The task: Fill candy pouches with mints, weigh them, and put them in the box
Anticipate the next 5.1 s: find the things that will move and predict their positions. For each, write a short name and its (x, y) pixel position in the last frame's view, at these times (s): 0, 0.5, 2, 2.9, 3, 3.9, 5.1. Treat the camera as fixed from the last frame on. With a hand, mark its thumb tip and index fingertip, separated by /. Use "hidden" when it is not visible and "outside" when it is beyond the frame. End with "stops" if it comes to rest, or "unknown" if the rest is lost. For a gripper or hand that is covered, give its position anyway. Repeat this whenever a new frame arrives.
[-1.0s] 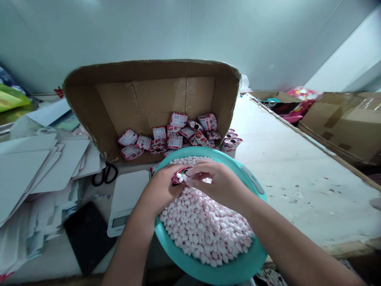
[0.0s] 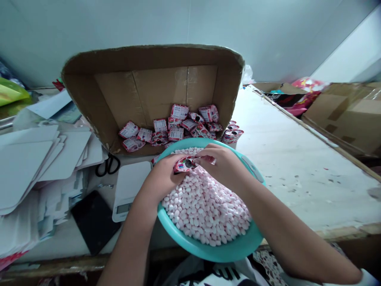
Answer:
red and pink candy pouch: (185, 165) (182, 165) (128, 172) stops
red and pink candy pouch: hidden hidden hidden (183, 148) (181, 148) (180, 157) (181, 168)
left hand: (188, 171)/(193, 157) (188, 172)/(192, 156) (133, 174)/(122, 165) (193, 154)/(174, 133) (188, 151)/(173, 140) (190, 166)/(173, 147) (191, 174)/(185, 162)

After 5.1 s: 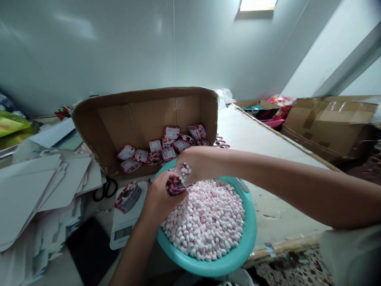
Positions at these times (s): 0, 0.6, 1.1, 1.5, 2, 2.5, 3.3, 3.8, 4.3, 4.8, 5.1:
right hand: (188, 183)/(180, 174) (203, 186)/(194, 170) (209, 222)/(196, 195) (205, 196)/(197, 191) (188, 186)/(182, 181) (200, 196)/(186, 169) (207, 206)/(201, 200) (184, 185)/(179, 177) (191, 188)/(184, 180) (190, 194)/(185, 188) (191, 194)/(184, 188)

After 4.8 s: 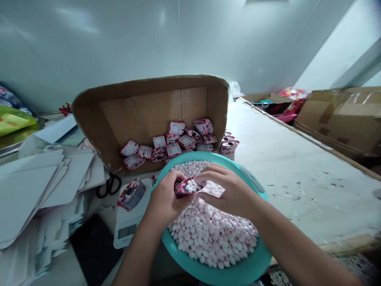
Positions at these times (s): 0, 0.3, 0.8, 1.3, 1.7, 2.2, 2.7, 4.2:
left hand: (190, 193)/(185, 183) (193, 193)/(186, 184) (194, 192)/(184, 183) (185, 192)/(185, 183) (185, 193)/(185, 183) (183, 191)/(182, 181) (185, 192)/(184, 182) (179, 188)/(178, 179)
right hand: (199, 193)/(194, 186) (200, 193)/(192, 187) (200, 198)/(190, 185) (199, 205)/(199, 195) (198, 200)/(195, 193) (201, 198)/(190, 182) (199, 202)/(188, 187) (201, 194)/(195, 187)

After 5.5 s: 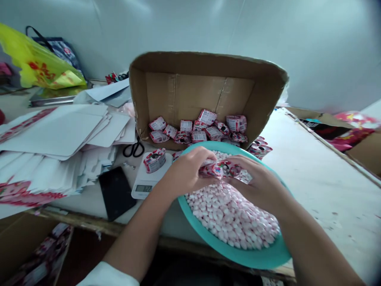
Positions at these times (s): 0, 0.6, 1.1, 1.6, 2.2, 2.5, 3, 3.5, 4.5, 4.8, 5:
red and pink candy pouch: (217, 169) (237, 162) (242, 162) (240, 163) (239, 163) (238, 163) stops
left hand: (220, 182)/(215, 160) (172, 151)/(171, 146) (188, 172)/(191, 173) (186, 174)/(189, 177) (160, 151)/(161, 152) (154, 149)/(154, 148) (163, 149)/(161, 151) (187, 172)/(187, 167) (184, 171)/(182, 173) (186, 172)/(183, 173) (186, 169)/(184, 169)
right hand: (224, 175)/(221, 164) (230, 166)/(234, 158) (235, 165)/(239, 155) (234, 165)/(238, 154) (235, 165)/(236, 152) (234, 164)/(236, 153) (236, 165)/(236, 153) (232, 167)/(233, 155) stops

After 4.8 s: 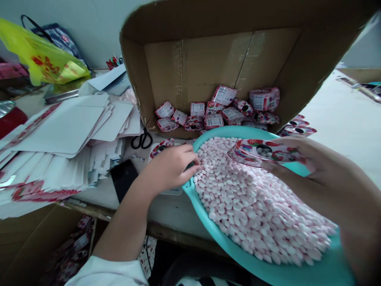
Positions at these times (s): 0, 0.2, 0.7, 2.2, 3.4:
left hand: (199, 168)/(195, 168) (198, 163)/(196, 163) (197, 165)/(197, 167) (172, 136)/(170, 139) (144, 126)/(147, 135)
right hand: (263, 162)/(263, 145) (262, 161)/(263, 144) (261, 161)/(263, 145) (214, 163)/(207, 172) (164, 143)/(162, 141)

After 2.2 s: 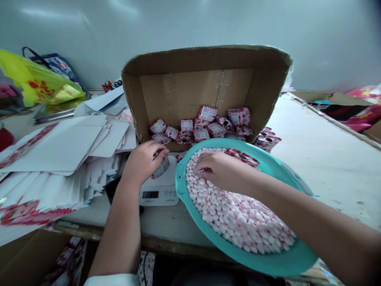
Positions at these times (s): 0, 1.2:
left hand: (166, 150)/(164, 152) (141, 142)/(144, 150)
right hand: (203, 171)/(198, 179) (159, 156)/(158, 154)

